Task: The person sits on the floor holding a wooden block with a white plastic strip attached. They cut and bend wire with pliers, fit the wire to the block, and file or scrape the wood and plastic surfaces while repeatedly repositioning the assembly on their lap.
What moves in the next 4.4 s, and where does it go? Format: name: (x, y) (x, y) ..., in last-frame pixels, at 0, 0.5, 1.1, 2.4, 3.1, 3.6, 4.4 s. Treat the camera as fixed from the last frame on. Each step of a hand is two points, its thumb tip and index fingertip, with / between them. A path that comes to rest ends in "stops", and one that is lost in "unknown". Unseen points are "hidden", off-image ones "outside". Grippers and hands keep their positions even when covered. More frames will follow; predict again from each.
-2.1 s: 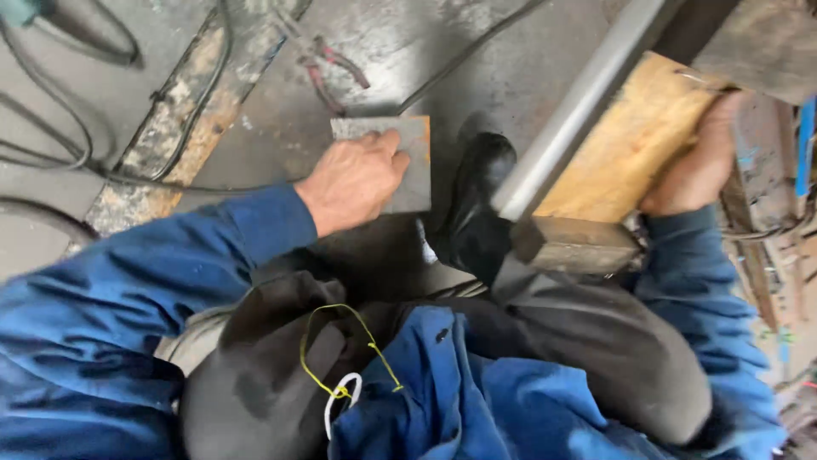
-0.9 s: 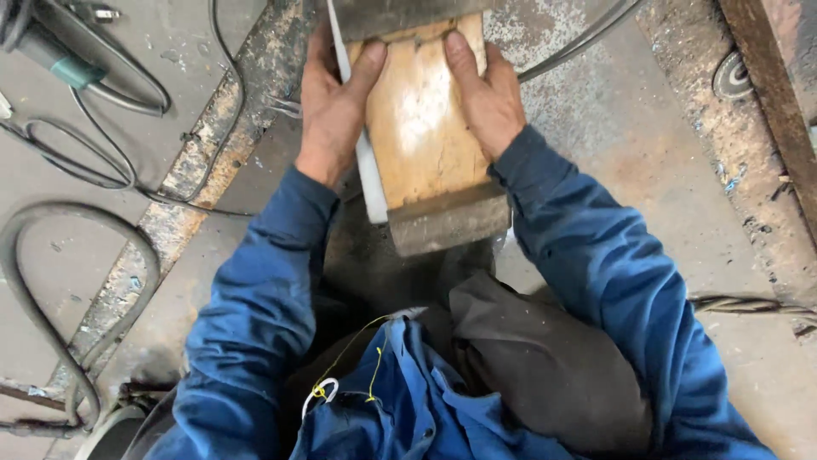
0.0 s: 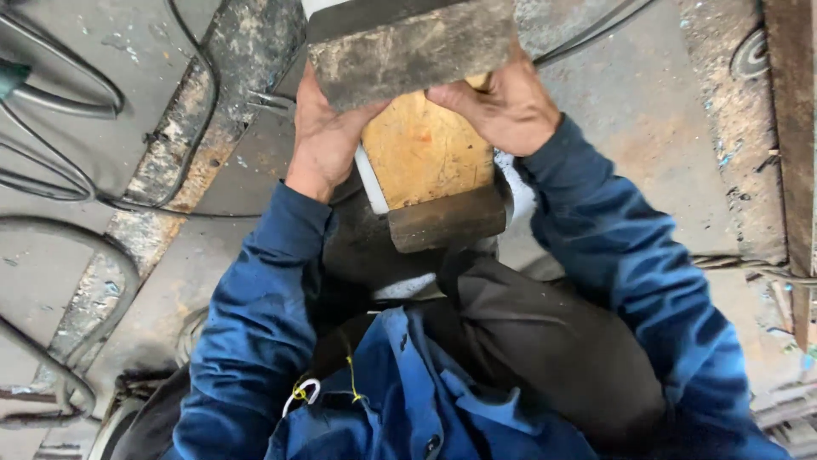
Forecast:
wooden block assembly with white plastic strip: (421, 125) (416, 130) (418, 119) (407, 92) (400, 129) (403, 135) (406, 136)
red and gray handled pliers: (276, 102) (276, 102) (276, 102) hidden (419, 130) (446, 111) (442, 98)
left hand: (382, 101)/(352, 46) (375, 100)/(337, 43) (383, 84)/(329, 36) (382, 79)/(329, 55) (365, 87)/(329, 63) stops
right hand: (436, 97)/(438, 45) (421, 89)/(433, 40) (423, 69)/(434, 37) (282, 135)/(279, 129) (412, 164)/(421, 123) (451, 132)/(474, 123) (468, 125)/(480, 110)

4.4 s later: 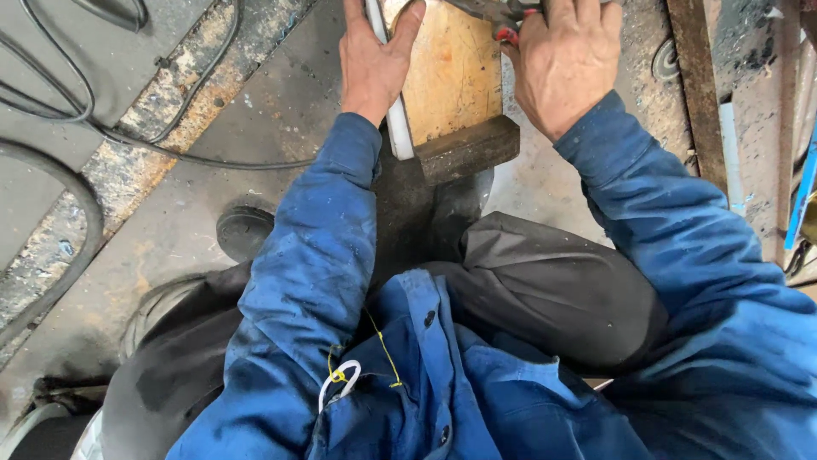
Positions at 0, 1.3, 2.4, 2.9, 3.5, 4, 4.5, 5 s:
wooden block assembly with white plastic strip: (447, 74) (445, 75) (452, 79) (446, 78) (453, 79) (446, 87) (482, 64) (444, 78)
red and gray handled pliers: (506, 23) (496, 50) (506, 48) (493, 35) (509, 28) (496, 65) (453, 57) (499, 64)
left hand: (419, 11)/outside (416, 12)/outside (419, 16)/(380, 1) (417, 18)/outside (422, 15)/(383, 7) (425, 16)/(393, 15) (415, 15)/(381, 15) (414, 13)/(377, 1)
right hand: (525, 57)/(539, 41) (484, 74)/(516, 79) (483, 68)/(497, 86) (491, 64)/(516, 49) (491, 57)/(519, 30) (472, 75)/(483, 73) (436, 54)/(441, 86) (491, 76)/(484, 80)

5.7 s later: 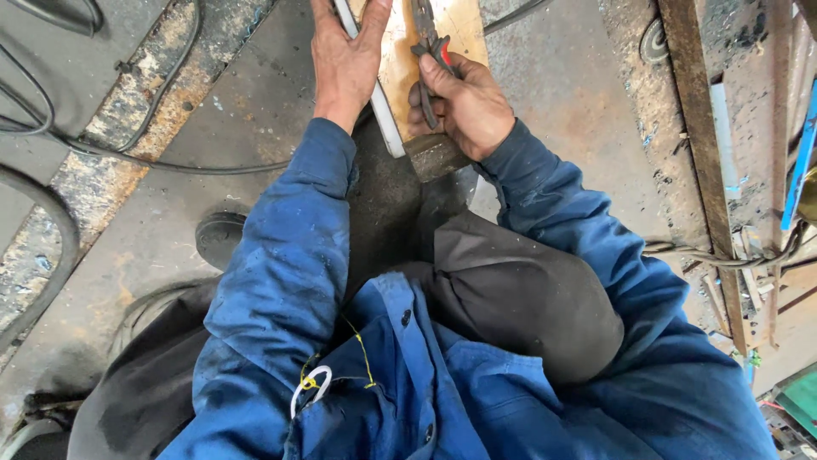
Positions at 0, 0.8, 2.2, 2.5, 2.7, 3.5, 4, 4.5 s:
wooden block assembly with white plastic strip: (406, 64) (413, 78) (398, 75) (406, 82) (415, 84) (395, 92) (417, 94) (415, 92)
red and gray handled pliers: (433, 54) (449, 44) hidden hidden (448, 35) (410, 70) (457, 42) (453, 32)
left hand: outside (385, 6)/outside (366, 9)/(315, 14) (362, 15)/(322, 12) (368, 17)/(323, 15) (362, 26)/(328, 10) stops
right hand: (429, 57)/(420, 69) (430, 59)/(450, 56) (444, 50)/(451, 23) unknown

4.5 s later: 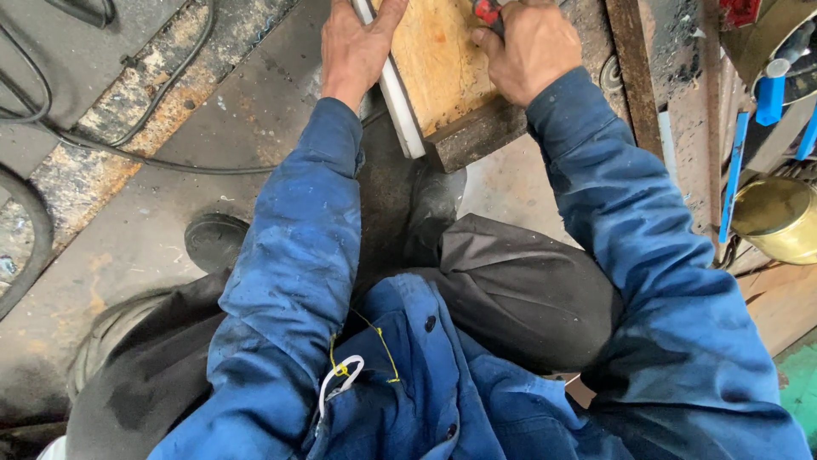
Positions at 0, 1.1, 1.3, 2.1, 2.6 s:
red and gray handled pliers: (486, 10) (481, 23) (474, 28) (488, 20) (554, 34)
left hand: (405, 2)/outside (409, 1)/(370, 2) (407, 3)/(372, 8) (401, 10)/(367, 3) (407, 8)/outside
right hand: (476, 36)/(504, 29) (466, 48)/(488, 40) (455, 51)/(464, 58) (482, 41)/(502, 20) (537, 54)/(558, 55)

